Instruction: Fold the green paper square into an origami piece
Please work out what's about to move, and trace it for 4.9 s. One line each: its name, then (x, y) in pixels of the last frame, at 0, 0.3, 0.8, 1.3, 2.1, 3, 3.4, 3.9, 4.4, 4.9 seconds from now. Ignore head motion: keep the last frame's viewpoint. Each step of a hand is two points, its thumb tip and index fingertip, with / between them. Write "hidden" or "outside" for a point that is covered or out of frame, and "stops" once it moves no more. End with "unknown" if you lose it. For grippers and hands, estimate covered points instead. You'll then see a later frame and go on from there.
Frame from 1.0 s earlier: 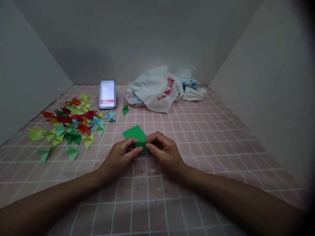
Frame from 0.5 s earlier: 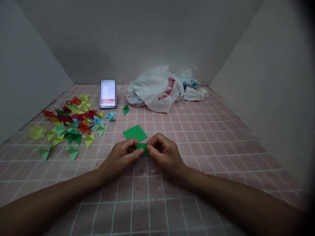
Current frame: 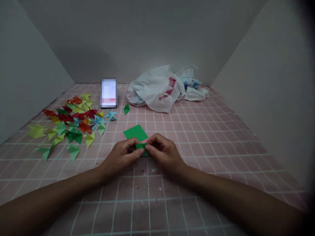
left hand: (144, 150)/(140, 154) (145, 149)/(143, 153) (142, 143)/(137, 152) (143, 146)/(139, 145) (139, 146)/(139, 144) (142, 146)/(140, 146) (142, 146)/(140, 147) (141, 147)/(140, 148) (142, 148)/(143, 146) (142, 147)/(142, 143)
right hand: (145, 146)/(149, 148) (146, 147)/(150, 150) (145, 146)/(148, 149) (144, 147)/(148, 145) (147, 148)/(147, 145) (145, 148)/(147, 143) (146, 148)/(147, 143) (145, 147)/(147, 144) (147, 146)/(147, 144) (148, 144)/(148, 141)

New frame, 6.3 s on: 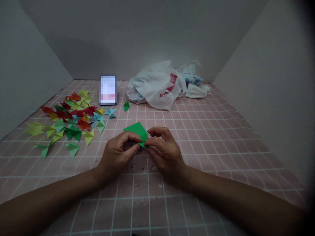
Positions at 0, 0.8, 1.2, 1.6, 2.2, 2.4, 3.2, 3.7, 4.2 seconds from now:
left hand: (139, 145)/(140, 143) (140, 142)/(140, 144) (142, 142)/(144, 145) (143, 144)/(139, 132) (141, 144)/(138, 145) (141, 144)/(138, 142) (142, 140)/(137, 140) (143, 144)/(139, 143) (145, 146)/(142, 146)
right hand: (148, 147)/(144, 147) (149, 142)/(150, 143) (146, 142)/(151, 142) (147, 141)/(152, 143) (148, 145)/(149, 147) (148, 147)/(148, 149) (146, 146)/(143, 149) (148, 145)/(149, 147) (149, 143)/(153, 147)

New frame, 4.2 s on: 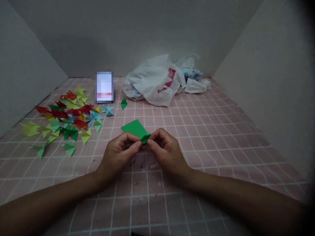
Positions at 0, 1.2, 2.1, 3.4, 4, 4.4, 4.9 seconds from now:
left hand: (143, 144)/(140, 144) (144, 145)/(138, 146) (142, 143)/(136, 145) (142, 144)/(136, 146) (142, 141)/(138, 140) (139, 136)/(132, 133) (140, 142)/(134, 133)
right hand: (147, 141)/(151, 144) (146, 142)/(152, 146) (143, 140)/(150, 147) (142, 144)/(149, 148) (144, 140)/(148, 144) (142, 141)/(148, 144) (140, 143)/(145, 145)

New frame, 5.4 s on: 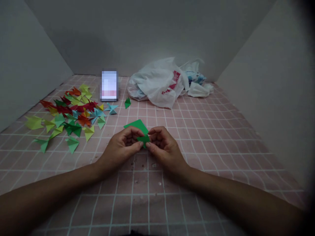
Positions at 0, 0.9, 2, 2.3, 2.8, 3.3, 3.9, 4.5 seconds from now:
left hand: (145, 143)/(143, 137) (146, 144)/(145, 143) (144, 139)/(143, 141) stops
right hand: (145, 145)/(148, 135) (147, 144)/(148, 143) (150, 142)/(147, 142) (149, 141)/(148, 142) (147, 142)/(149, 144) stops

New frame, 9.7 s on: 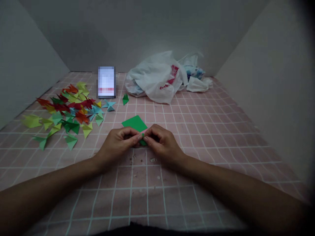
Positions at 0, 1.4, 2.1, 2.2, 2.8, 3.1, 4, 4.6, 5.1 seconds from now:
small folded green origami paper: (143, 140) (140, 136) (138, 136) (137, 136) (141, 135) (142, 136) (143, 142) (142, 143) (145, 139)
left hand: (144, 137)/(142, 140) (139, 135)/(138, 134) (140, 134)/(139, 127) (140, 135)/(137, 128) (142, 136)/(142, 135) (140, 135)/(141, 137) (141, 136)/(141, 141) (143, 135)/(139, 142) (141, 132)/(143, 132)
right hand: (144, 138)/(146, 142) (142, 140)/(141, 146) (141, 141)/(138, 144) (140, 142)/(137, 142) (147, 134)/(145, 138) (146, 135)/(144, 138) (145, 136)/(145, 142) (143, 137)/(147, 145) (144, 132)/(148, 139)

